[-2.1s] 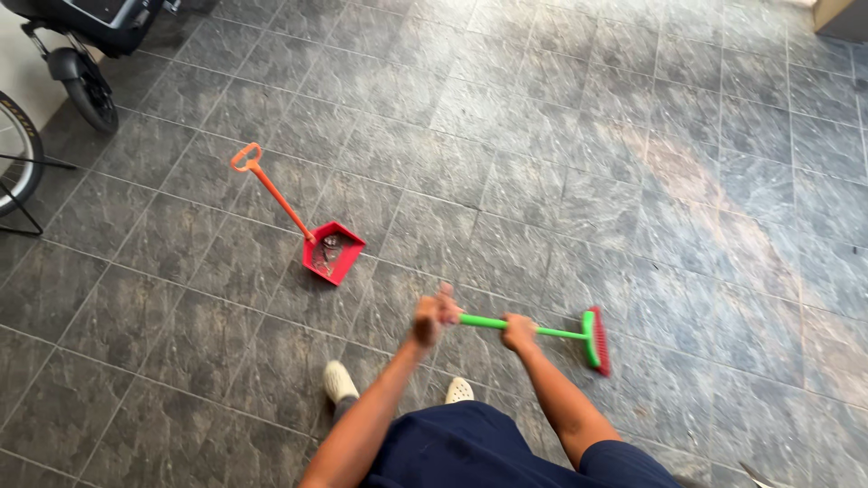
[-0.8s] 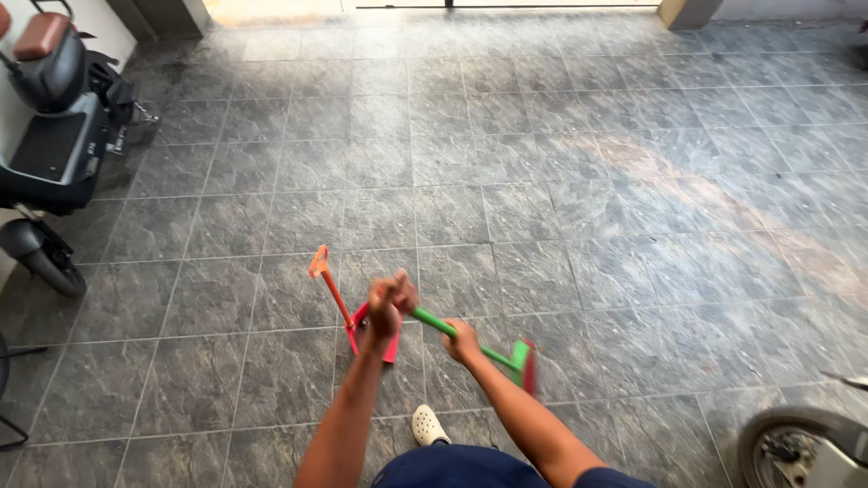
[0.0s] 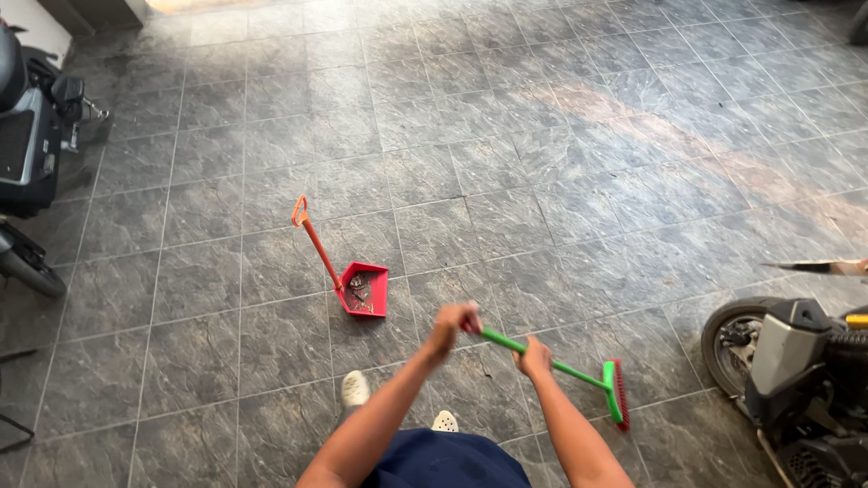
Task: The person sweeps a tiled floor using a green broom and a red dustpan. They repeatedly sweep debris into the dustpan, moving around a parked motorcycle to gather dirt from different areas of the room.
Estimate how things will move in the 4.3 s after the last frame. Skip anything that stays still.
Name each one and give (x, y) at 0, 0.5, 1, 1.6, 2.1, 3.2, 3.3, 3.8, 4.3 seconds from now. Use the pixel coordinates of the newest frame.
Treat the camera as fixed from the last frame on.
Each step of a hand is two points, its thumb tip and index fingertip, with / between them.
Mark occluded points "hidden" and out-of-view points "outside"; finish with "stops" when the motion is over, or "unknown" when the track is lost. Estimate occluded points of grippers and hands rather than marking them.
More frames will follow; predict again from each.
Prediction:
green broom with red bristles: (545, 361) (420, 326) (351, 321) (281, 287) (322, 391) (350, 236) (361, 254) (326, 330) (258, 350)
red dustpan with orange handle: (353, 287) (353, 287) (353, 287) (353, 287) (353, 287) (353, 287) (353, 287) (351, 269) (339, 258)
left hand: (468, 306)/(468, 326) (341, 260)/(346, 295) (247, 261)/(259, 285) (170, 230)/(178, 260) (207, 297)/(217, 325) (268, 136)/(298, 127) (294, 156)/(307, 130) (303, 205)/(300, 198) (292, 187)/(289, 196)
right hand: (508, 346)/(521, 330) (403, 317)/(402, 302) (344, 310)/(343, 301) (285, 283)/(283, 266) (328, 361)/(338, 345) (345, 224)/(349, 231) (361, 230)/(363, 236) (337, 310)/(349, 302) (275, 327)/(278, 325)

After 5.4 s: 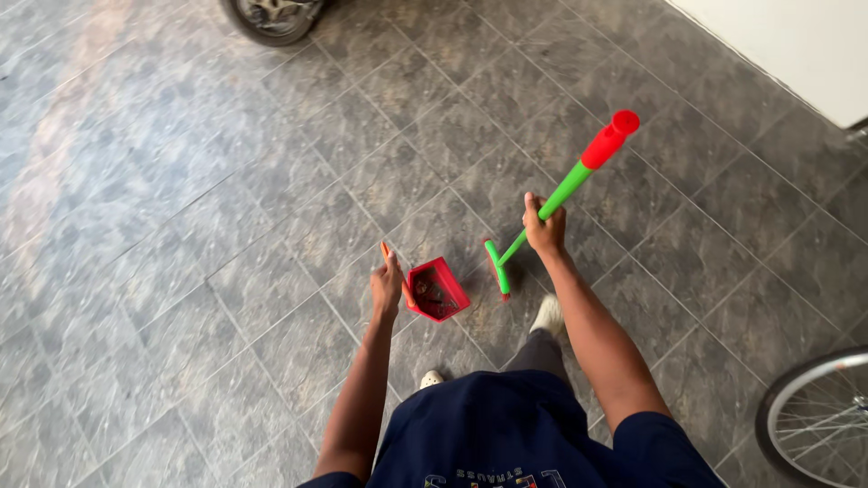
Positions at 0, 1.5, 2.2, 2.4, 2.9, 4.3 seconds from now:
green broom with red bristles: (547, 211) (633, 147) (745, 51) (772, 34) outside outside
red dustpan with orange handle: (429, 290) (514, 226) (514, 226) (514, 226) (514, 226) hidden
left hand: (391, 252)/(402, 271) (559, 127)/(532, 130) outside/(743, 28) outside outside outside
right hand: (529, 195)/(527, 217) (618, 141)/(623, 154) (684, 77)/(695, 90) (704, 63)/(723, 75) outside/(680, 0) outside

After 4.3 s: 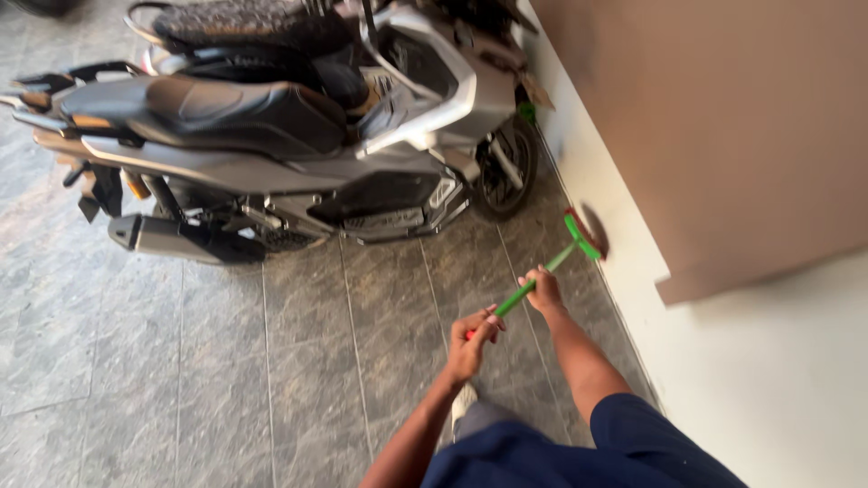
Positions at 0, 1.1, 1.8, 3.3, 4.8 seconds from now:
green broom with red bristles: (532, 286) (521, 270) (414, 311) (366, 418) (310, 407)
left hand: (490, 319)/(491, 338) (467, 279)/(462, 300) (334, 358)/(353, 381) (257, 473)/outside outside
right hand: (513, 276)/(523, 273) (497, 277)/(504, 270) (399, 324)/(400, 321) (353, 423)/(345, 403) (316, 409)/(303, 413)

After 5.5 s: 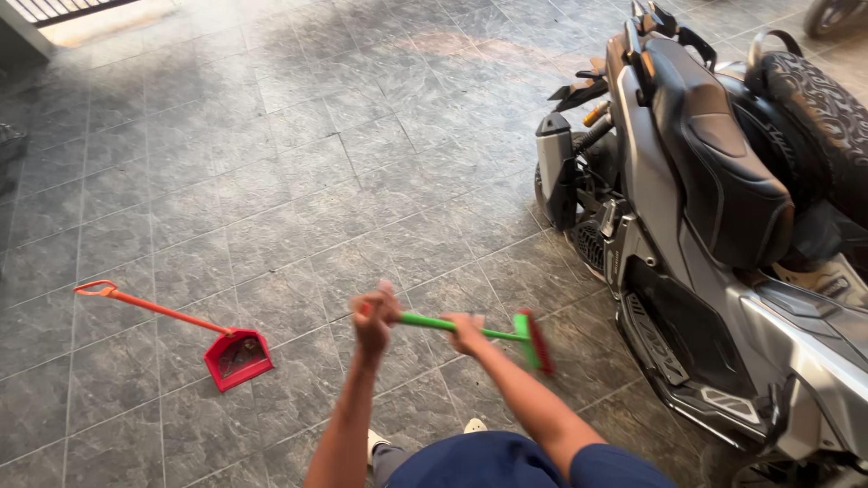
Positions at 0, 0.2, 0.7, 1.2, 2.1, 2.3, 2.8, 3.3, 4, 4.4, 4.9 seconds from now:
green broom with red bristles: (461, 327) (444, 326) (531, 371) (386, 327) (347, 325) (348, 327) (446, 392) (341, 346) (409, 365) (273, 341) (353, 363)
left hand: (384, 294)/(383, 319) (351, 288)/(353, 316) (464, 353)/(459, 374) (273, 283)/(277, 311) (250, 269)/(246, 291) (221, 274)/(226, 299) (362, 348)/(368, 372) (221, 291)/(233, 325) (338, 333)/(332, 354) (150, 295)/(145, 322) (266, 327)/(255, 346)
right hand: (448, 328)/(440, 322) (427, 326)/(420, 312) (511, 371)/(519, 356) (382, 326)/(378, 315) (348, 322)/(350, 305) (361, 327)/(357, 308) (440, 385)/(448, 378) (350, 340)/(346, 337) (406, 360)/(407, 354) (286, 338)/(287, 337) (359, 362)/(368, 347)

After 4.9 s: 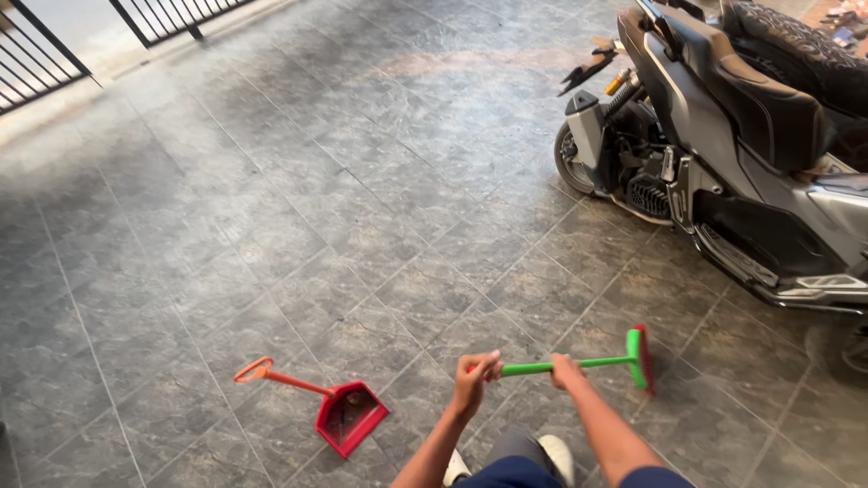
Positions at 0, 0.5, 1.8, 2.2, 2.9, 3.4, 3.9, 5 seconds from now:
green broom with red bristles: (562, 365) (443, 398) outside outside outside outside outside outside
left hand: (486, 352)/(480, 374) (319, 350)/(322, 374) (344, 408)/(346, 431) (373, 484)/outside (284, 444)/(274, 456) outside (194, 486)/outside (187, 475)/(182, 482)
right hand: (541, 369)/(540, 352) (422, 389)/(422, 387) (439, 471)/(441, 468) outside outside outside outside outside

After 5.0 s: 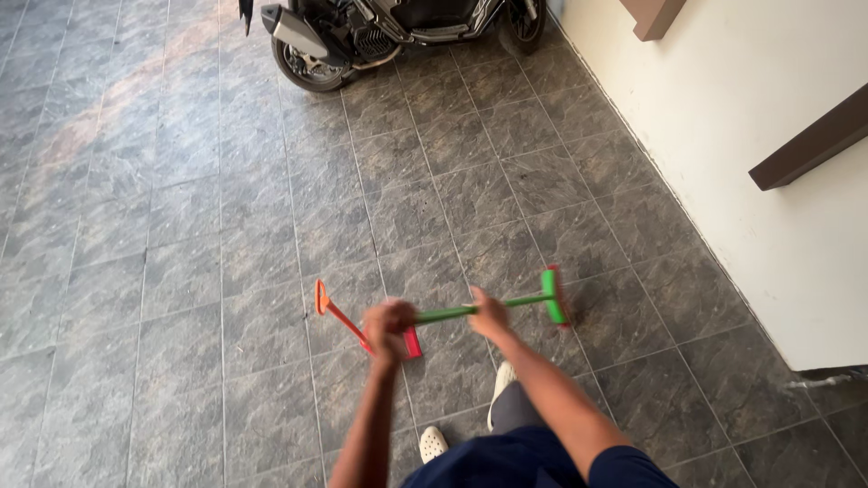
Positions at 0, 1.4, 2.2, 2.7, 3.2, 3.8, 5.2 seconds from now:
green broom with red bristles: (481, 308) (570, 216) (559, 166) (452, 132) (485, 112) (390, 93) (476, 14)
left hand: (390, 304)/(390, 328) (504, 191)/(508, 213) (492, 144)/(501, 161) (373, 78)/(378, 106) (408, 84)/(410, 104) (305, 27)/(312, 56) outside
right hand: (467, 307)/(472, 286) (547, 230)/(549, 216) (537, 178)/(543, 162) (436, 152)/(433, 144) (470, 132)/(475, 121) (385, 127)/(383, 120) (464, 47)/(462, 34)

